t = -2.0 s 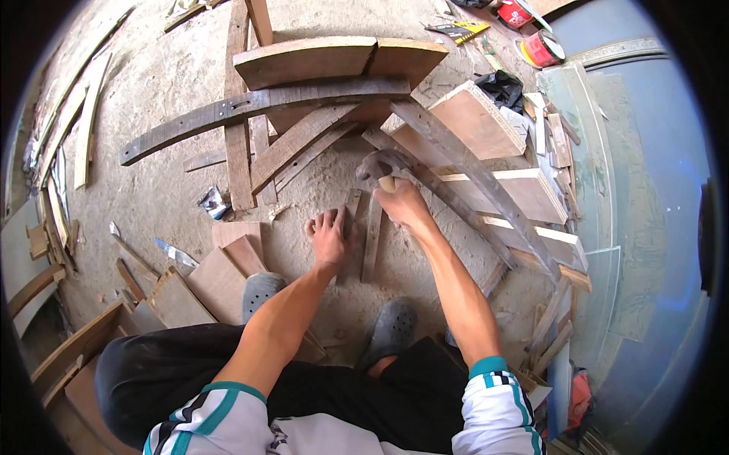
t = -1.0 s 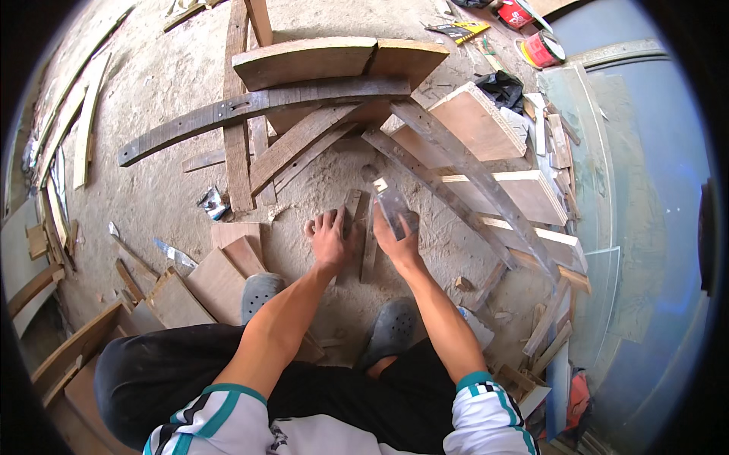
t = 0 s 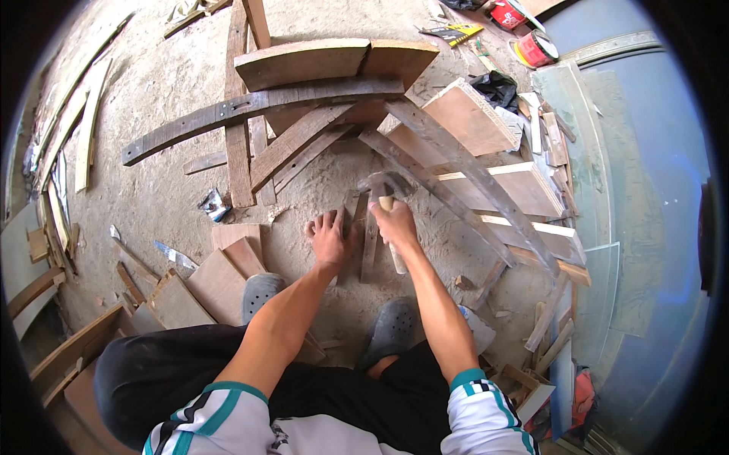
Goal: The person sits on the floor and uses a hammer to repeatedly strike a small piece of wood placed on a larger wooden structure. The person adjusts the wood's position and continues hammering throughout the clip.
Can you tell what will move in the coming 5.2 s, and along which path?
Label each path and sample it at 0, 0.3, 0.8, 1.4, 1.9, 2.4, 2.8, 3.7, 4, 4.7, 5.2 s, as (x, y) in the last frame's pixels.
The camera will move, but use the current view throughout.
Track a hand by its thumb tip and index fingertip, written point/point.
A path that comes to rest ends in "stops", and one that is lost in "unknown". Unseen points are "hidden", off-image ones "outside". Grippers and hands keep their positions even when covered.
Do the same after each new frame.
claw hammer with wooden handle: (387, 210) (390, 210) (402, 203) (391, 215) (386, 195) (395, 197) (391, 200) (374, 204) (407, 210) (409, 229) (386, 215)
short narrow wooden strip: (353, 230) (353, 230) (354, 231) (349, 235) (343, 232) (344, 233) (346, 234) (353, 233) (347, 214) (346, 213) (330, 214)
left hand: (353, 229)/(342, 208) (353, 230)/(342, 209) (354, 229)/(342, 210) (353, 229)/(342, 208) (351, 230)/(339, 208) (352, 230)/(339, 208) (352, 230)/(339, 208) (353, 226)/(339, 206) (352, 211)/(345, 204) (353, 211)/(342, 191) (337, 221)/(324, 194)
right hand: (373, 204)/(380, 216) (373, 207)/(383, 212) (381, 199)/(391, 210) (374, 217)/(383, 222) (378, 201)/(385, 210) (375, 197)/(383, 194) (375, 198)/(375, 193) (371, 207)/(380, 207) (399, 213)/(406, 216) (393, 228)/(402, 233) (368, 206)/(380, 203)

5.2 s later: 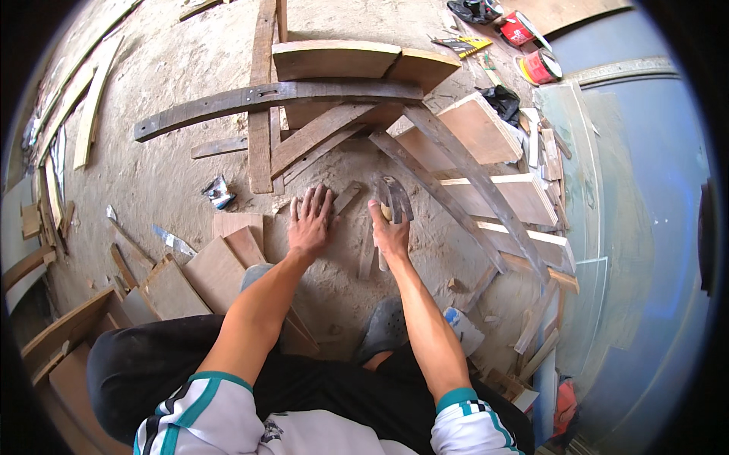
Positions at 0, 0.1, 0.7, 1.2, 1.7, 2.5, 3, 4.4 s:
claw hammer with wooden handle: (387, 215) (379, 214) (380, 208) (388, 200) (406, 200) (387, 200) (392, 197) (400, 224)
right hand: (372, 205)/(382, 203) (363, 208)/(372, 213) (371, 210)/(374, 215) (372, 202)/(374, 201) (385, 199)/(385, 202) (376, 203)/(378, 208) (378, 200)/(380, 201) (391, 229)/(397, 237)

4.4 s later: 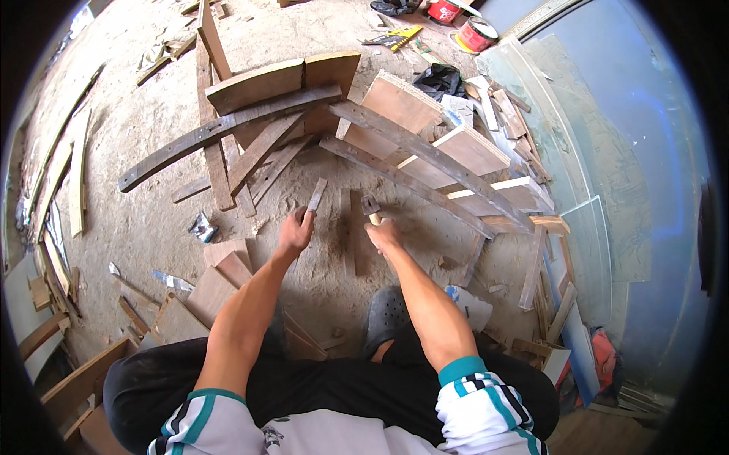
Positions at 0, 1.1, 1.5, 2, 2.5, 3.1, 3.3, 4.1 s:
claw hammer with wooden handle: (375, 218) (348, 199) (321, 185) (327, 180) (389, 214) (410, 204) stops
short narrow wooden strip: (310, 212) (297, 213) (299, 205) (296, 209) (308, 218) (330, 239) (328, 238) (336, 216)
left hand: (311, 211)/(313, 219) (310, 211)/(304, 214) (309, 208)/(310, 209) (311, 208)/(303, 212) (311, 199)/(320, 210) (331, 218)/(342, 226) (332, 220)/(340, 229) (336, 195)/(348, 208)
right hand: (368, 226)/(377, 232) (345, 207)/(354, 211) (332, 196)/(342, 201) (336, 197)/(345, 197) (382, 214)/(393, 208) (352, 194)/(354, 195) (354, 197)/(356, 197) (362, 173)/(358, 173)

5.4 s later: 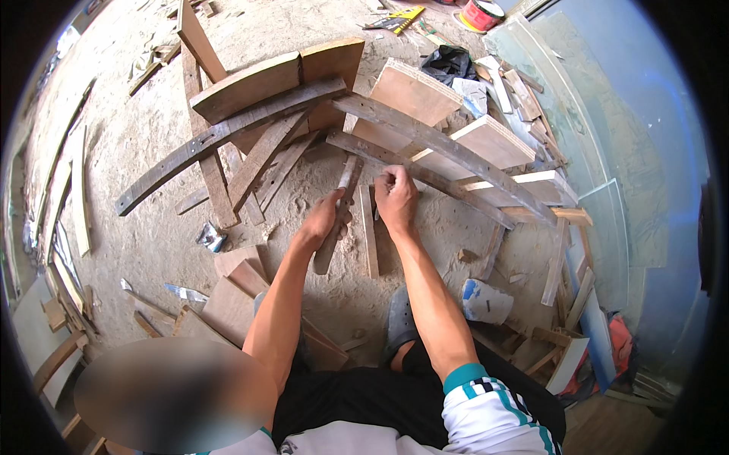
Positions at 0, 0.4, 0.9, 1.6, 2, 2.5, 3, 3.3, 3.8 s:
claw hammer with wooden handle: (377, 209) (377, 209) (377, 209) (377, 209) (403, 222) (402, 216) (400, 195) (383, 167) (380, 163)
short narrow wooden strip: (337, 215) (327, 194) (309, 200) (320, 194) (348, 174) (344, 169) stops
left hand: (342, 191)/(351, 204) (326, 172)/(329, 182) (308, 182)/(313, 190) (322, 178)/(321, 184) (356, 169)/(345, 174) (349, 167)/(344, 180) (347, 167)/(342, 187) (346, 170)/(337, 189) (345, 169)/(335, 184)
right hand: (385, 175)/(388, 175) (378, 179)/(385, 165) (353, 177)/(358, 144) (348, 186)/(346, 157) (404, 212)/(418, 202) (394, 230)/(410, 222) (387, 198)/(396, 207) (377, 174)/(390, 180) (378, 165)/(390, 161)

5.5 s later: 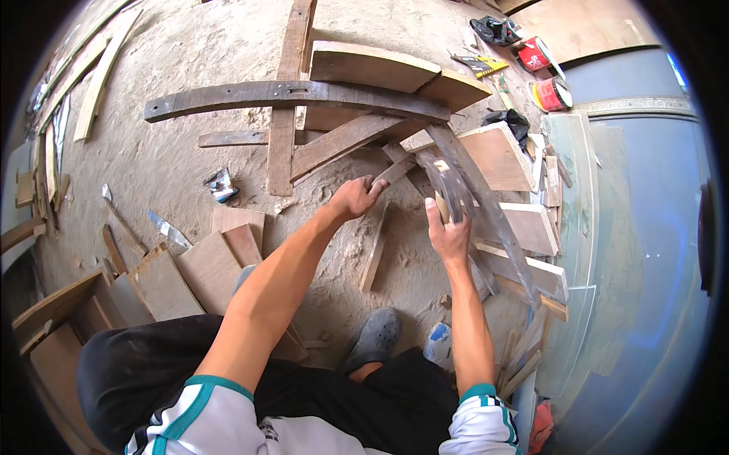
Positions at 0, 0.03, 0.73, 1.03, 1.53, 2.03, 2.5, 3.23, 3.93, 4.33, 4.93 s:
claw hammer with wooden handle: (444, 201) (446, 204) (459, 201) (449, 203) (443, 196) (447, 195) (444, 194) (477, 206) (450, 198) (474, 200) (442, 198)
short narrow wooden strip: (380, 181) (380, 181) (385, 184) (384, 181) (384, 182) (383, 184) (381, 182) (384, 184) (391, 185) (394, 188) (387, 186)
left hand: (386, 183)/(368, 192) (386, 183)/(367, 192) (390, 185)/(371, 195) (388, 183)/(370, 194) (388, 184)/(370, 194) (388, 185)/(372, 195) (388, 184)/(371, 192) (387, 186)/(371, 195) (397, 185)/(377, 196) (399, 187)/(380, 201) (392, 184)/(372, 198)
right hand: (428, 201)/(436, 196) (430, 202)/(439, 195) (439, 201)/(444, 203) (440, 206)/(441, 205) (435, 200)/(440, 202) (438, 198)/(440, 199) (433, 200)/(437, 206) (451, 201)/(447, 205) (438, 205)/(439, 207) (443, 209)/(445, 205) (432, 209)/(439, 201)

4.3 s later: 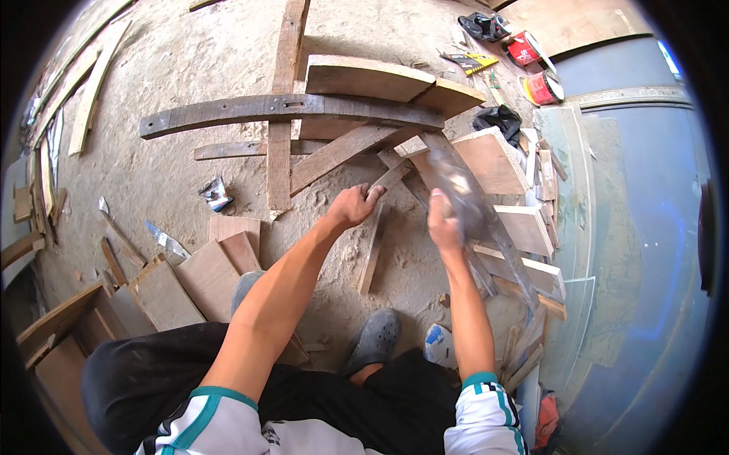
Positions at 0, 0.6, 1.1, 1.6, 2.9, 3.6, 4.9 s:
claw hammer with wooden handle: (452, 197) (420, 197) (419, 255) (437, 266) (459, 285) stops
short narrow wooden strip: (377, 188) (370, 186) (368, 189) (360, 193) (352, 190) (352, 190) (360, 188)
white stone block with blue paint: (440, 345) (440, 345) (440, 345) (440, 345) (443, 340) (427, 337) (361, 244)
left hand: (382, 187)/(364, 202) (375, 185)/(357, 200) (378, 186)/(366, 198) (363, 194)/(355, 205) (415, 238)/(407, 241) (447, 270)/(434, 270) (367, 188)/(348, 197)
right hand: (427, 205)/(429, 201) (417, 206)/(423, 198) (396, 247)/(406, 244) (388, 243)/(393, 250) (442, 327)/(447, 358) (423, 332)/(433, 352) (405, 227)/(404, 227)

